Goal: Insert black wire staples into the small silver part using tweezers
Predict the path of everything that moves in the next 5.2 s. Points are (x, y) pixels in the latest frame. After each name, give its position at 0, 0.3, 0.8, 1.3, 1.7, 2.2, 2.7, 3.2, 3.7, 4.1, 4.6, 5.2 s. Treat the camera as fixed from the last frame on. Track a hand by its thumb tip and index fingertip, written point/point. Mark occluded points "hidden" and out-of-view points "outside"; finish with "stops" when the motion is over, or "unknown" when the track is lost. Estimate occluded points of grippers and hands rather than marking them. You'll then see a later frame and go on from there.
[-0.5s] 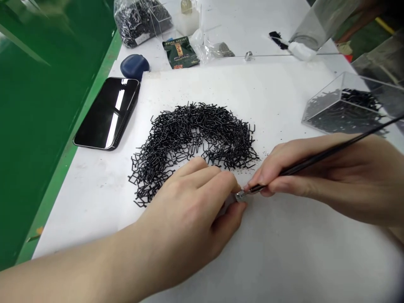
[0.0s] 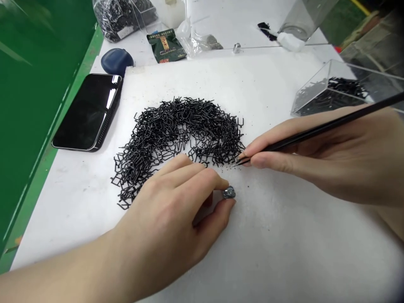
black tweezers: (319, 130) (314, 135) (313, 135) (317, 130) (319, 133) (315, 132) (310, 132) (306, 160) (300, 160) stops
left hand: (221, 191)/(222, 199) (219, 195)/(220, 203) (222, 193)/(223, 202) (220, 194)/(222, 202) (221, 194)/(223, 200) (222, 194)/(221, 203) (224, 192)/(224, 202) (224, 193)/(221, 205) (222, 196)/(217, 214) stops
right hand: (242, 158)/(247, 162) (239, 154)/(248, 162) (239, 160)/(245, 163) (238, 158)/(244, 160) (240, 160)/(245, 159) (242, 156)/(244, 160) (247, 158)/(248, 157) (244, 194)/(247, 196) (245, 195)/(246, 195) (247, 194)/(248, 195) (249, 191)/(249, 191) (247, 192)/(247, 194)

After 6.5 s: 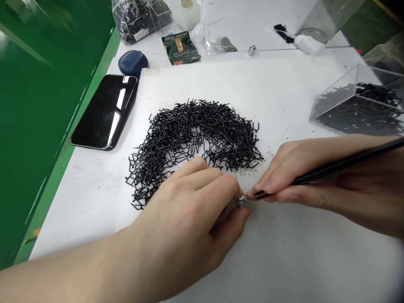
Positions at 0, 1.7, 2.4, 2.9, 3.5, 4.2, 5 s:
black tweezers: (326, 171) (374, 201) (358, 209) stops
small silver part: (242, 200) (241, 201) (241, 201) (243, 202) (244, 185) (253, 181) (257, 173)
black wire staple: hidden hidden (230, 155) (252, 125) (296, 113) hidden (288, 167)
left hand: (237, 200)/(228, 220) (232, 200)/(240, 206) (231, 197)/(240, 206) (234, 199)/(250, 207) (236, 206)/(281, 184) (273, 194)/(259, 172) (300, 194)/(261, 162)
right hand: (266, 197)/(270, 201) (341, 158)/(348, 160) (240, 149)/(230, 158) (256, 132)/(248, 121) (284, 127)/(280, 109) unknown

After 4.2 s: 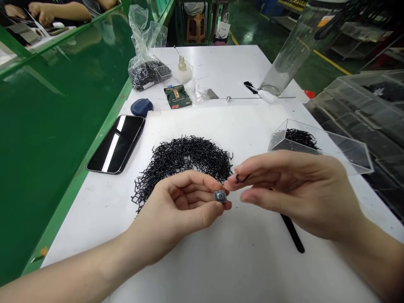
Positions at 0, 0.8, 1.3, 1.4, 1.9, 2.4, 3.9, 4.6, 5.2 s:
small silver part: (220, 196) (220, 191) (221, 190) (220, 191) (221, 191) (221, 190) (222, 200) (222, 198) (223, 214)
black wire staple: (242, 178) (236, 187) (233, 189) (233, 189) (231, 189) (231, 190) (239, 201) (239, 197) (253, 173)
left hand: (233, 204)/(222, 190) (239, 202)/(223, 184) (238, 199)/(225, 181) (237, 199)/(224, 180) (237, 199)/(223, 181) (237, 199)/(224, 182) (242, 223)/(222, 195) (245, 225)/(225, 192) (236, 218)/(240, 219)
right hand: (231, 199)/(238, 174) (241, 184)/(235, 191) (238, 189)/(244, 174) (236, 187)/(243, 173) (238, 188)/(237, 167) (240, 189)/(247, 173) (241, 196)/(244, 197) (235, 198)/(244, 190) (247, 178)/(266, 162)

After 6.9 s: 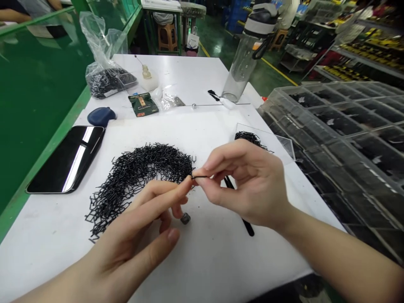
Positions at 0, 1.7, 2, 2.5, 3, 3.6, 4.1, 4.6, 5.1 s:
black tweezers: (239, 206) (259, 146) (249, 153) (248, 153) (242, 161) stops
left hand: (171, 227)/(193, 182) (182, 220)/(192, 221) (183, 220)/(188, 222) (178, 221)/(192, 222) (179, 224)/(192, 222) (179, 224)/(191, 224) (180, 222)/(193, 222) stops
right hand: (199, 182)/(208, 180) (227, 143)/(219, 156) (210, 161)/(208, 168) (213, 172)/(215, 173) (212, 175)/(214, 175) stops

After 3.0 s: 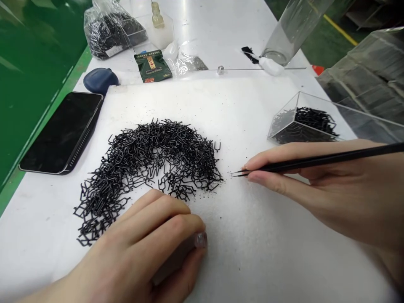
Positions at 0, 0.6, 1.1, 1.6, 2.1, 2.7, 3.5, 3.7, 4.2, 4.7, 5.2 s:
black tweezers: (316, 161) (317, 156) (319, 158) (317, 158) (312, 160) (288, 207) (270, 220) (270, 219) (273, 211) (273, 213) (274, 217)
small silver part: (200, 240) (200, 239) (200, 239) (200, 240) (201, 240) (207, 235) (208, 236) (209, 236) (211, 236) (208, 238) (207, 239)
left hand: (189, 235)/(209, 240) (189, 235)/(208, 242) (192, 232)/(210, 238) (191, 235)/(208, 242) (193, 232)/(210, 241) (205, 235)/(207, 237) (205, 236)/(207, 239) (195, 238)/(209, 246) (200, 239)/(200, 262) (201, 232)/(203, 244) (201, 238)/(205, 247)
right hand: (243, 174)/(249, 174) (242, 170)/(244, 172) (246, 172)/(248, 175) (244, 170)/(245, 175) (244, 173)/(247, 176) (233, 229)/(232, 237) (230, 240)/(221, 248) (227, 243)/(220, 247) (225, 226)/(217, 236) (229, 233)/(221, 241) (231, 233)/(222, 244)

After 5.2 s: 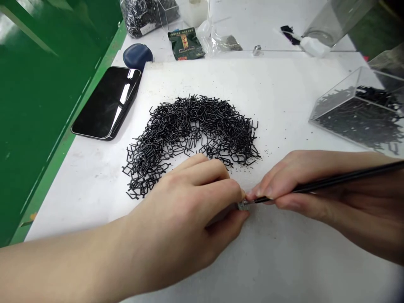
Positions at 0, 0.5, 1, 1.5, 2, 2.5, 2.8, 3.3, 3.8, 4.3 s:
black tweezers: (327, 183) (327, 187) (371, 127) (380, 129) (363, 135) (353, 137) (355, 137) (357, 140) (354, 140) (361, 136)
left hand: (239, 202)/(239, 212) (238, 198)/(238, 213) (235, 197)/(244, 208) (230, 198)/(245, 207) (232, 198)/(245, 208) (234, 199)/(246, 207) (232, 198)/(247, 206) (232, 200)/(246, 208) stops
right hand: (269, 201)/(266, 205) (267, 205)/(267, 211) (295, 150)/(295, 150) (285, 147)/(282, 156) (281, 144)/(283, 152) (279, 152)/(284, 155) (278, 149)/(283, 154) (281, 150)/(287, 155) (279, 148)/(282, 153) (279, 149)/(282, 155)

